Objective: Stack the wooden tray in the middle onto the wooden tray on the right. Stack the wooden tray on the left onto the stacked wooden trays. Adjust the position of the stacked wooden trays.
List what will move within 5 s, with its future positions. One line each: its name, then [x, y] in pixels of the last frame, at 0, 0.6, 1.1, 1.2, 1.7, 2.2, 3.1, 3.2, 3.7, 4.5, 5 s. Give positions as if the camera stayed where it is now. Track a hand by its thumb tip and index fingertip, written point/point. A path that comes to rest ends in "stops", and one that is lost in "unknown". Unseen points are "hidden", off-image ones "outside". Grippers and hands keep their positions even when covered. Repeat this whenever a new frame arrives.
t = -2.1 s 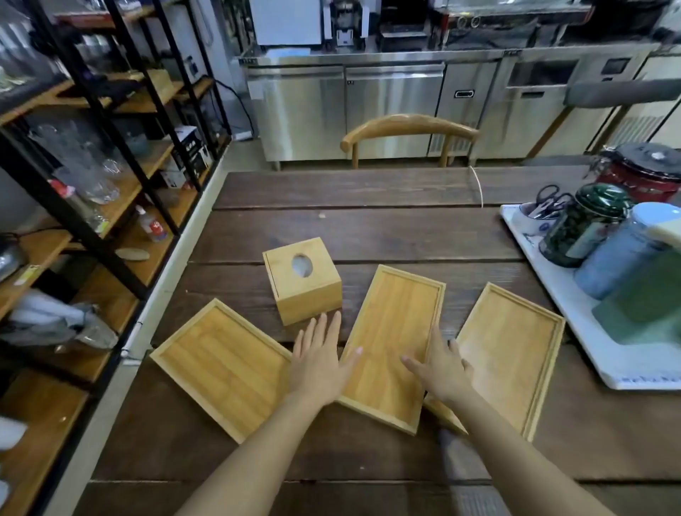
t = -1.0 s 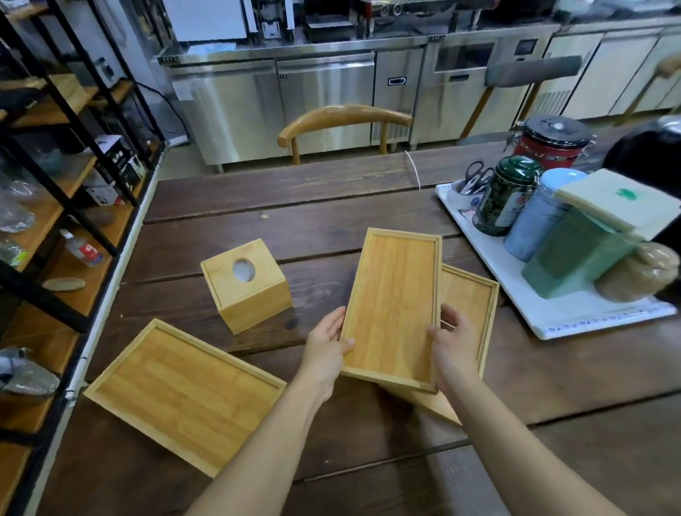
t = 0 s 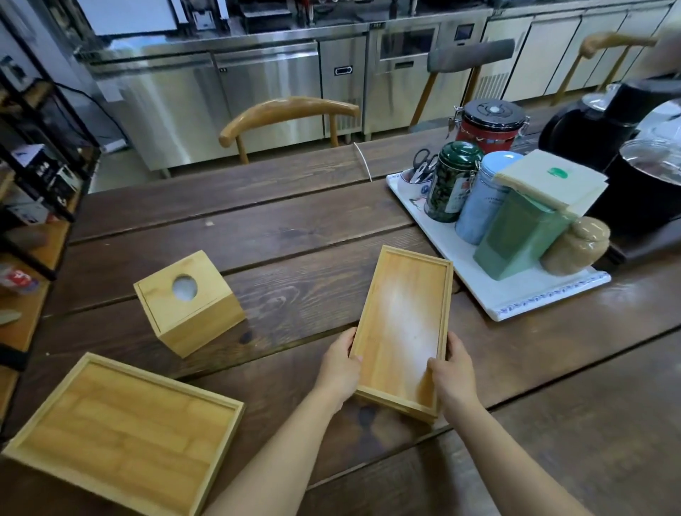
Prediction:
rectangular bamboo tray: [402, 327] [390, 328] [390, 328] [390, 328] [390, 328] [390, 328] [390, 328] [390, 328] [393, 407] hidden hidden
rectangular bamboo tray: [126, 434] [126, 434] [126, 434] [130, 440] [111, 455] [244, 295] [392, 320] stops
left hand: [358, 353]/[359, 326] [324, 353]/[316, 332] [135, 461]/[60, 501] [147, 464]/[88, 505] [81, 507]/[102, 509] [201, 326]/[202, 320] [354, 328]/[360, 330] [355, 330]/[360, 329] [361, 322]/[358, 307] [364, 271]/[357, 261] [359, 265]/[354, 255]
right hand: [433, 361]/[431, 330] [387, 325]/[392, 299] [201, 418]/[214, 368] [188, 439]/[201, 382] [164, 415]/[180, 411] [293, 299]/[301, 319] [431, 328]/[438, 333] [429, 328]/[436, 336] [425, 325]/[428, 328] [415, 261]/[412, 257] [413, 258]/[416, 250]

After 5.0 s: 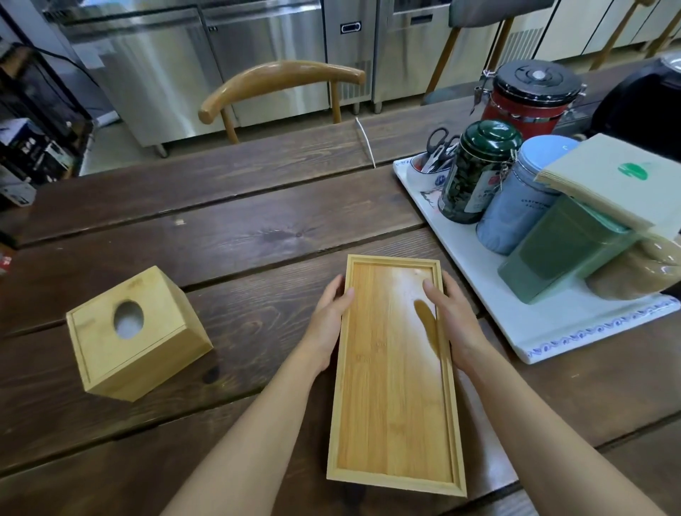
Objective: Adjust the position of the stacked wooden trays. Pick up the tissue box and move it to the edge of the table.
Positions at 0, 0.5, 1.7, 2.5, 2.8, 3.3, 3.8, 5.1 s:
rectangular bamboo tray: hidden hidden hidden hidden [407, 442] [432, 367] [442, 356] [370, 288]
rectangular bamboo tray: [395, 365] [394, 366] [395, 371] [396, 375] [402, 340] [416, 283] [421, 273] [410, 272]
rectangular bamboo tray: hidden hidden hidden hidden [407, 446] [433, 371] [443, 360] [364, 294]
left hand: [352, 287]/[348, 270] [357, 264]/[357, 253] [347, 358]/[348, 329] [347, 400]/[344, 366] [360, 371]/[351, 341] [383, 312]/[371, 289] [386, 288]/[372, 265] [83, 321]/[39, 316]
right hand: [422, 280]/[426, 265] [433, 262]/[426, 263] [433, 377]/[439, 331] [428, 423]/[441, 375] [438, 382]/[440, 346] [451, 311]/[449, 285] [464, 293]/[457, 263] [198, 290]/[222, 262]

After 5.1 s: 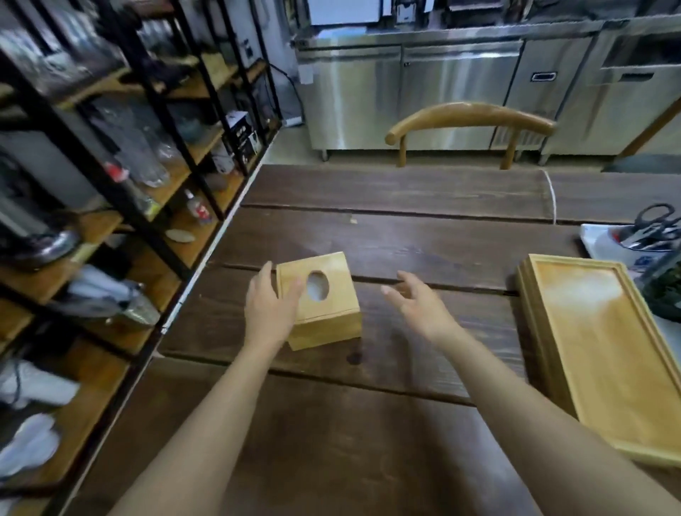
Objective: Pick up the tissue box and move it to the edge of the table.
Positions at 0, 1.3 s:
bamboo tissue box: [319, 299] outside
left hand: [298, 276]/[269, 260] outside
right hand: [381, 284]/[398, 268] outside

